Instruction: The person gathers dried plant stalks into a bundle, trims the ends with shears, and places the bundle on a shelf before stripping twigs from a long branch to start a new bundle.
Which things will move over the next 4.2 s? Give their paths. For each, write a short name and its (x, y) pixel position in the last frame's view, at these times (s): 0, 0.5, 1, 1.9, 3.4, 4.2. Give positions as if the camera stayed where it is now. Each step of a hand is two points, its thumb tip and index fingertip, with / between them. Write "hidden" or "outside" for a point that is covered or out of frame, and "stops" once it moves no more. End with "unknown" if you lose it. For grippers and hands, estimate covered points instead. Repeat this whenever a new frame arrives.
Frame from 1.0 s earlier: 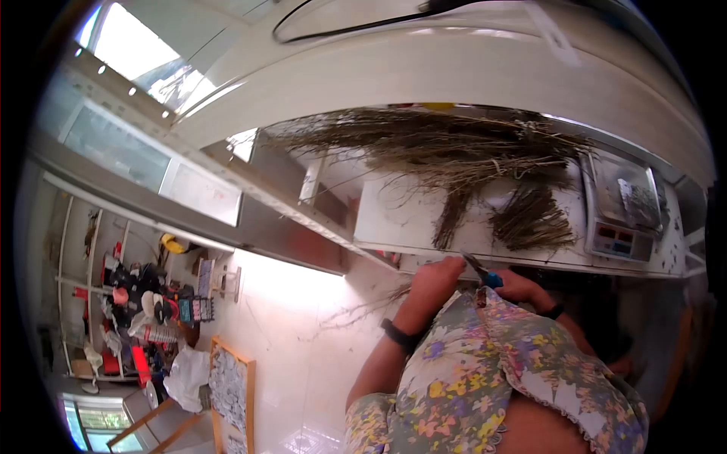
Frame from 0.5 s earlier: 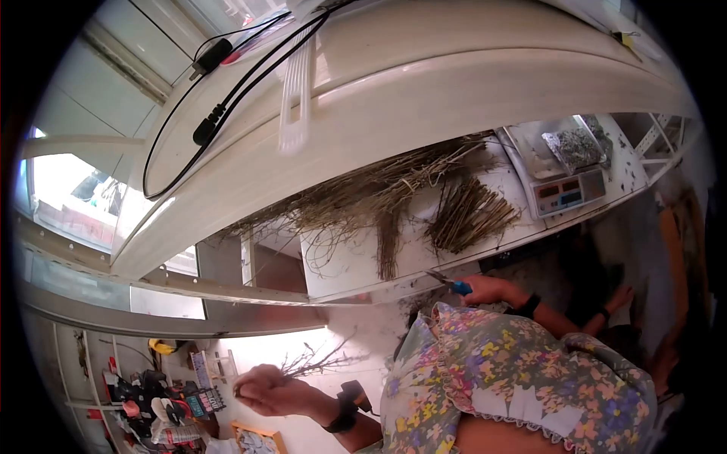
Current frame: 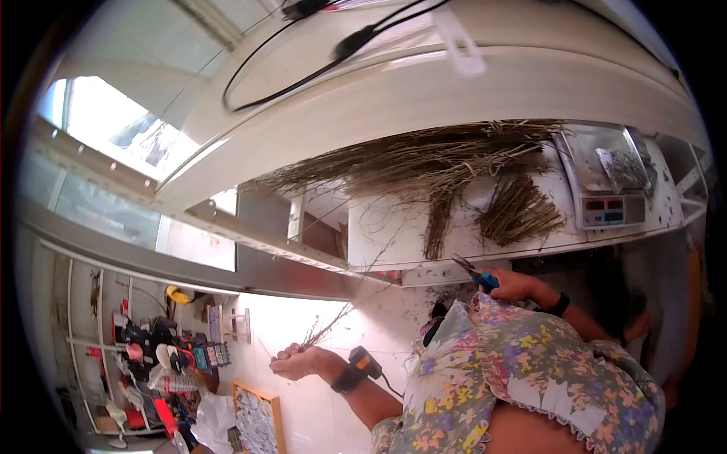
blue-handled pruning shears: (478, 276) (408, 286) (404, 264) (404, 271) (416, 282) (398, 270)
thin dried branch with twigs: (324, 330) (314, 313) (323, 292) (320, 298) (328, 315) (326, 310)
left hand: (273, 362)/(278, 355) (265, 344)/(269, 337) (271, 325)/(281, 316) (270, 327)/(278, 320) (271, 346)/(275, 339) (272, 334)/(282, 330)
right hand: (489, 298)/(477, 284) (431, 306)/(424, 300) (412, 281)/(412, 281) (419, 291)/(420, 285) (428, 304)/(430, 303) (405, 290)/(400, 284)

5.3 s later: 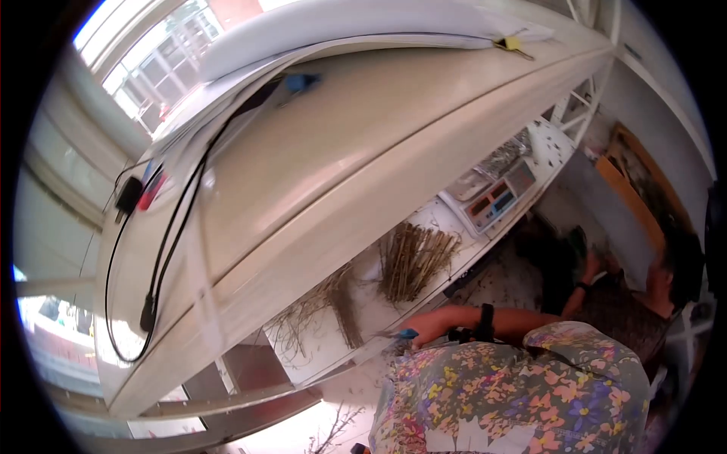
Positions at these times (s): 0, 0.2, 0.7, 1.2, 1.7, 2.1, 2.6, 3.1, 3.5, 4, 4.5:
blue-handled pruning shears: (413, 328) (430, 317) (474, 286) (410, 337) (403, 354) (411, 354) (397, 315) (429, 231) (434, 217) (435, 218) (437, 223)
thin dried branch with twigs: (335, 427) (344, 425) hidden hidden hidden hidden hidden (358, 412) (356, 409) (351, 413) (347, 416)

